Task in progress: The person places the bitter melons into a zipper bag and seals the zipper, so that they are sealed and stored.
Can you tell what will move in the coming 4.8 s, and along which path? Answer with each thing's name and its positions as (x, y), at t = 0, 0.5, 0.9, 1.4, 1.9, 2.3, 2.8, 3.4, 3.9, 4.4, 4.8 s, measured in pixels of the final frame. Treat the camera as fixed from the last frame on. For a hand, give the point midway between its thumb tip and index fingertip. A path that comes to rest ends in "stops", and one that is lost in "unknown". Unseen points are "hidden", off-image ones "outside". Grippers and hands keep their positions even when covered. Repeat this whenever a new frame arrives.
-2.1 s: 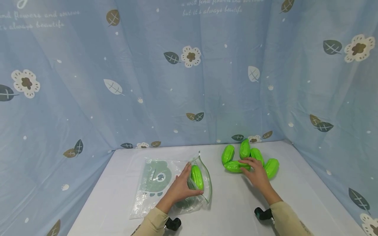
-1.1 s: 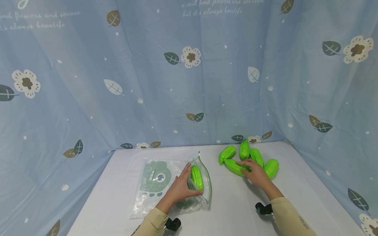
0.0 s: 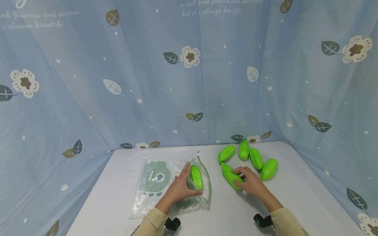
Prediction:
green bitter melon: (231, 176) (228, 179) (228, 178) (227, 179) (223, 179) (222, 179) (222, 179) (220, 178) (216, 177) (210, 178) (208, 176)
right hand: (231, 179) (228, 181) (226, 179) (225, 179) (221, 180) (220, 180) (220, 179) (218, 179) (214, 179) (208, 179) (206, 177)

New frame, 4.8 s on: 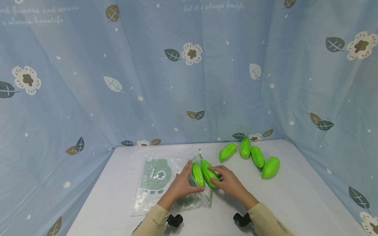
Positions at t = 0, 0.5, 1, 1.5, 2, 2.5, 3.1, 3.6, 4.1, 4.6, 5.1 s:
green bitter melon: (209, 174) (207, 173) (205, 174) (204, 174) (204, 174) (203, 174) (202, 175) (202, 175) (201, 175) stops
right hand: (207, 175) (205, 174) (203, 175) (203, 173) (202, 174) (201, 175) (200, 176) stops

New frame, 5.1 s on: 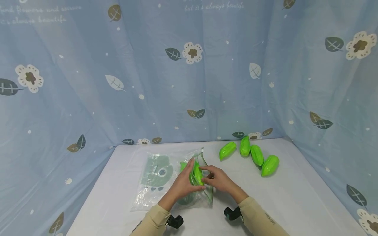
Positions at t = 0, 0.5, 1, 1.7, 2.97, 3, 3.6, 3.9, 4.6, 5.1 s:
green bitter melon: (227, 150) (227, 150) (227, 150) (227, 150) (227, 150) (227, 150) (225, 153) (226, 156) (227, 166) (228, 173)
right hand: (198, 175) (203, 173) (210, 170) (222, 165) (226, 150) (225, 150) (222, 152) (222, 155) (224, 167) (226, 174)

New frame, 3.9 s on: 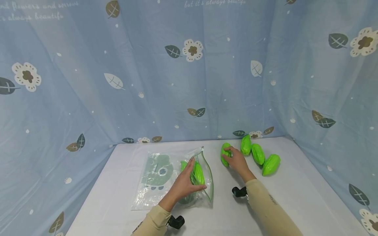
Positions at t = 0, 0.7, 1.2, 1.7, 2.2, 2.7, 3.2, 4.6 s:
green bitter melon: (226, 155) (228, 165) (229, 172) (229, 177) (229, 179) (229, 179) (229, 179) (218, 176)
right hand: (222, 154) (225, 166) (226, 173) (226, 179) (226, 181) (226, 181) (227, 180) (216, 181)

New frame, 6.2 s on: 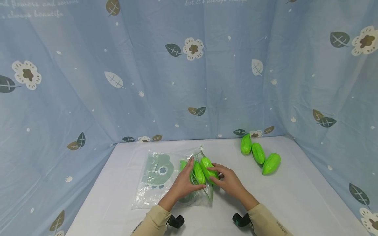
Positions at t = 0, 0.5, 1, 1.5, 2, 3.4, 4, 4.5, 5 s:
green bitter melon: (210, 171) (210, 172) (209, 172) (207, 173) (206, 173) (201, 173) stops
right hand: (206, 175) (207, 174) (207, 173) (206, 174) (204, 172) (199, 174) stops

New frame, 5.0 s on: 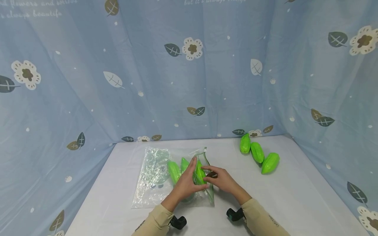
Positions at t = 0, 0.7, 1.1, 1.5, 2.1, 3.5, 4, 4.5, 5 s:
green bitter melon: (270, 163) (270, 163) (270, 163) (270, 163) (270, 163) (270, 163) (270, 163) (269, 164) (264, 168)
right hand: (200, 174) (211, 174) (220, 174) (227, 174) (240, 174) (266, 166) (269, 163) (267, 164) (262, 168)

